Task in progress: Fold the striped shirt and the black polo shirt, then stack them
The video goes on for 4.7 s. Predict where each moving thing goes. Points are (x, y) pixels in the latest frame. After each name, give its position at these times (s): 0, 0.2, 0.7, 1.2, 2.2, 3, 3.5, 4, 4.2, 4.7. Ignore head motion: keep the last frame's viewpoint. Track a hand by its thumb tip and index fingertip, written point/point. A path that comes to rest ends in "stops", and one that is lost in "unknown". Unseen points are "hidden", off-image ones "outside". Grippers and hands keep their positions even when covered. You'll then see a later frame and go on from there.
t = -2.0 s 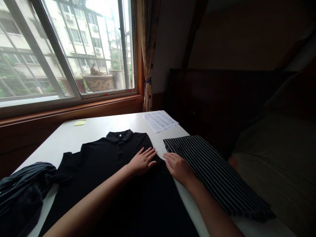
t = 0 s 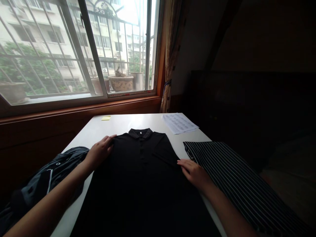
right hand: (184, 167)/(176, 164) (184, 167)/(176, 164) (179, 163)/(172, 161) (120, 175)/(117, 166) (118, 146)/(117, 142) (115, 145)/(115, 139) (112, 148)/(113, 142) (111, 146)/(113, 139) (113, 146)/(114, 140) (140, 145)/(141, 139)

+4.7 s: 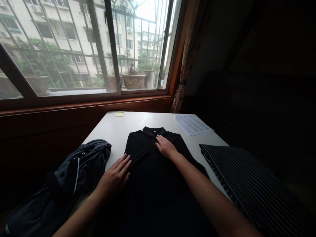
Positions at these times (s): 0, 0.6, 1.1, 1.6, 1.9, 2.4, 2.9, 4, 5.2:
left hand: (129, 174)/(134, 163) (132, 177)/(136, 163) (142, 147)/(140, 141) (145, 139)/(146, 134) (145, 137)/(144, 131) unknown
right hand: (156, 143)/(156, 137) (155, 146)/(154, 141) (173, 143)/(177, 138) (165, 139)/(166, 134) (166, 138)/(169, 132) (166, 138)/(169, 132) (166, 138)/(169, 132) (166, 138)/(169, 132) (177, 155)/(177, 146)

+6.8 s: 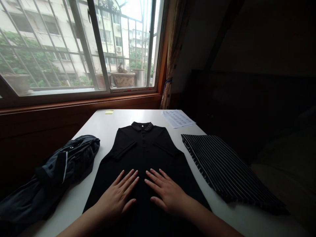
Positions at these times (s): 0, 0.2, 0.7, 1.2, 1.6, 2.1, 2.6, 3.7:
left hand: (135, 199)/(141, 179) (132, 205)/(141, 187) unknown
right hand: (152, 201)/(144, 180) (158, 210)/(148, 197) (157, 199)/(153, 200) (157, 203)/(153, 201) (156, 213)/(149, 208) (155, 222)/(150, 225) (161, 216)/(149, 201) outside

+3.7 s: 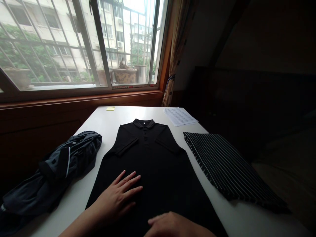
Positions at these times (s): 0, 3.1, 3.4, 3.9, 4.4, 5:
black polo shirt: (147, 174) (163, 178) (167, 181) (166, 179) (161, 177) (159, 177)
left hand: (132, 202)/(143, 190) (119, 139)/(117, 133) (110, 147)/(108, 139) (86, 194)/(89, 178) (105, 162)/(110, 157) (132, 137)/(130, 137)
right hand: outside (239, 181)/(235, 167) (235, 173)/(231, 161) (210, 137)/(206, 129) (201, 136)/(199, 129) (213, 144)/(209, 135)

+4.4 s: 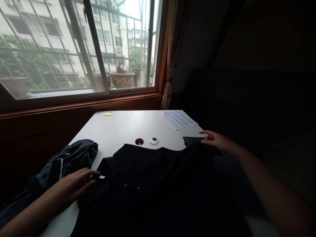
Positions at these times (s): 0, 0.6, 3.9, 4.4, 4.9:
left hand: (99, 175)/(105, 168) (129, 144)/(127, 144) unknown
right hand: (201, 141)/(199, 134) (215, 150)/(209, 140) (249, 193)/(245, 181) unknown

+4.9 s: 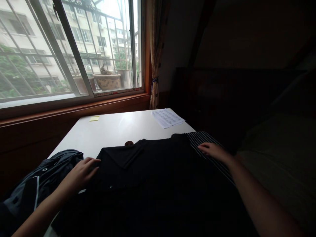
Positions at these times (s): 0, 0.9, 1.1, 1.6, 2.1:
black polo shirt: (152, 183) (149, 178) (150, 174) (150, 175) (148, 174)
left hand: (98, 169)/(101, 162) (110, 144)/(107, 145) (109, 141)/(107, 143) (126, 141)/(126, 140) (138, 138)/(138, 137)
right hand: (198, 147)/(199, 148) (191, 128)/(191, 128) (188, 126)/(187, 125) (186, 130)/(186, 128) (187, 130)/(186, 126)

